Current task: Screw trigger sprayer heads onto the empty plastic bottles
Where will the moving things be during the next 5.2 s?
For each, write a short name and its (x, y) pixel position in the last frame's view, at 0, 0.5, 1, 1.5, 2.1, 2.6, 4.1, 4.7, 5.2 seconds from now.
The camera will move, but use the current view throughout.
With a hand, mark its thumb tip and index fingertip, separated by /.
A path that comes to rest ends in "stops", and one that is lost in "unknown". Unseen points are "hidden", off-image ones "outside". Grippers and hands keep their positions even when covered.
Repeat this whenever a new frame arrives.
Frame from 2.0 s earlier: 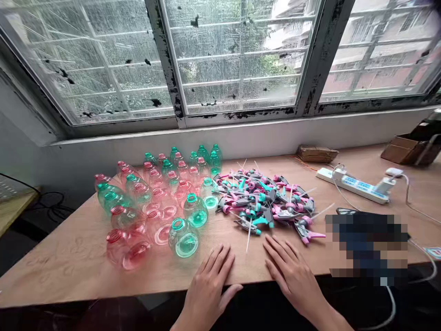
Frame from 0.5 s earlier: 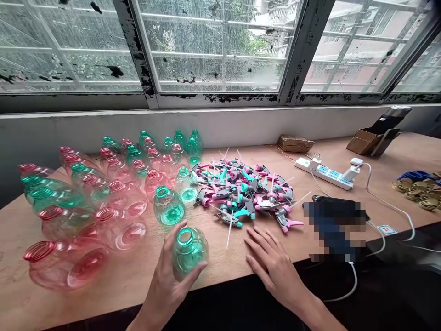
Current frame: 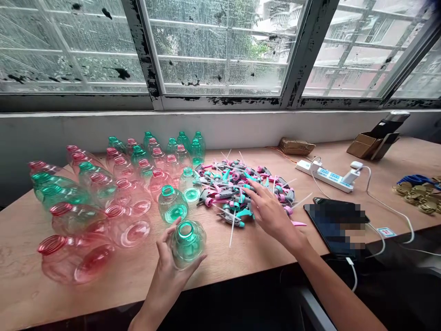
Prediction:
green translucent plastic bottle: (187, 243) (186, 239) (191, 241) (213, 241) (212, 241) (215, 245) (213, 244) (215, 246) (217, 249)
teal and gray trigger sprayer head: hidden (257, 181) (286, 230) (264, 250) (257, 251) stops
left hand: (202, 250)/(179, 226) (197, 249)/(174, 225) (197, 262)/(176, 227) (217, 271)/(194, 219) (211, 262)/(192, 219) (213, 269)/(199, 222) (215, 267)/(188, 220) (213, 266)/(193, 220) (216, 277)/(195, 222)
right hand: (254, 200)/(242, 189) (256, 189)/(253, 177) (281, 241)/(266, 228) (257, 255)/(251, 241) (241, 256)/(240, 244) (245, 252)/(244, 241) stops

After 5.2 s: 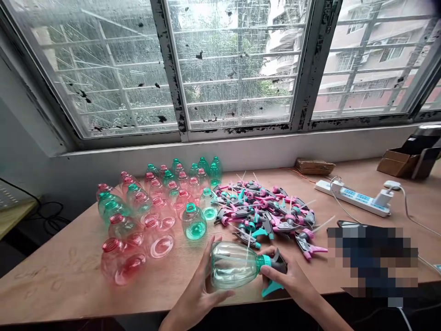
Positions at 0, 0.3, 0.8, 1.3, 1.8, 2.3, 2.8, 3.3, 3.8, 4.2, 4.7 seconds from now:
left hand: (232, 288)/(214, 235) (232, 290)/(211, 234) (229, 284)/(214, 236) (230, 282)/(212, 234) (228, 279)/(213, 235) (227, 276)/(211, 234) (230, 282)/(211, 234) stops

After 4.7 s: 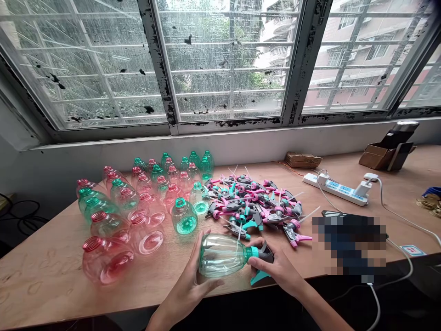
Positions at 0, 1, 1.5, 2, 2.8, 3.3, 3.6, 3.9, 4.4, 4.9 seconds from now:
left hand: (221, 277)/(206, 231) (218, 272)/(204, 231) (217, 270)/(203, 231) (215, 267)/(200, 230) (219, 271)/(203, 230) (216, 268)/(203, 230) (221, 276)/(204, 231) (217, 272)/(201, 230) stops

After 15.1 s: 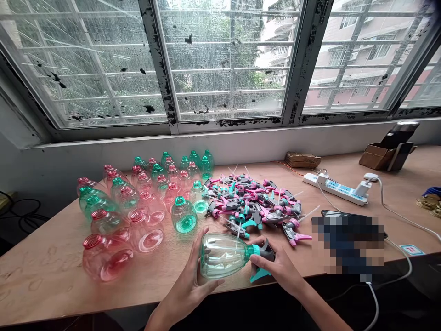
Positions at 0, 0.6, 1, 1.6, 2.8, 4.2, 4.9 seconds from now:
green translucent plastic bottle: (224, 255) (223, 254) (225, 255) (224, 254) (222, 269) (225, 284) (217, 291)
teal and gray trigger sprayer head: (265, 256) (265, 255) (266, 254) (265, 255) (268, 271) (276, 282) (267, 306)
left hand: (220, 274)/(204, 230) (217, 270)/(202, 230) (220, 275)/(205, 229) (218, 272)/(203, 230) (213, 298)/(200, 239) (198, 303)/(193, 258) (205, 303)/(202, 248)
right hand: (250, 257)/(249, 249) (250, 256)/(249, 249) (250, 254)/(249, 248) (249, 256)/(249, 248) (252, 274)/(252, 266) (266, 282)/(258, 283) (263, 328)/(246, 296)

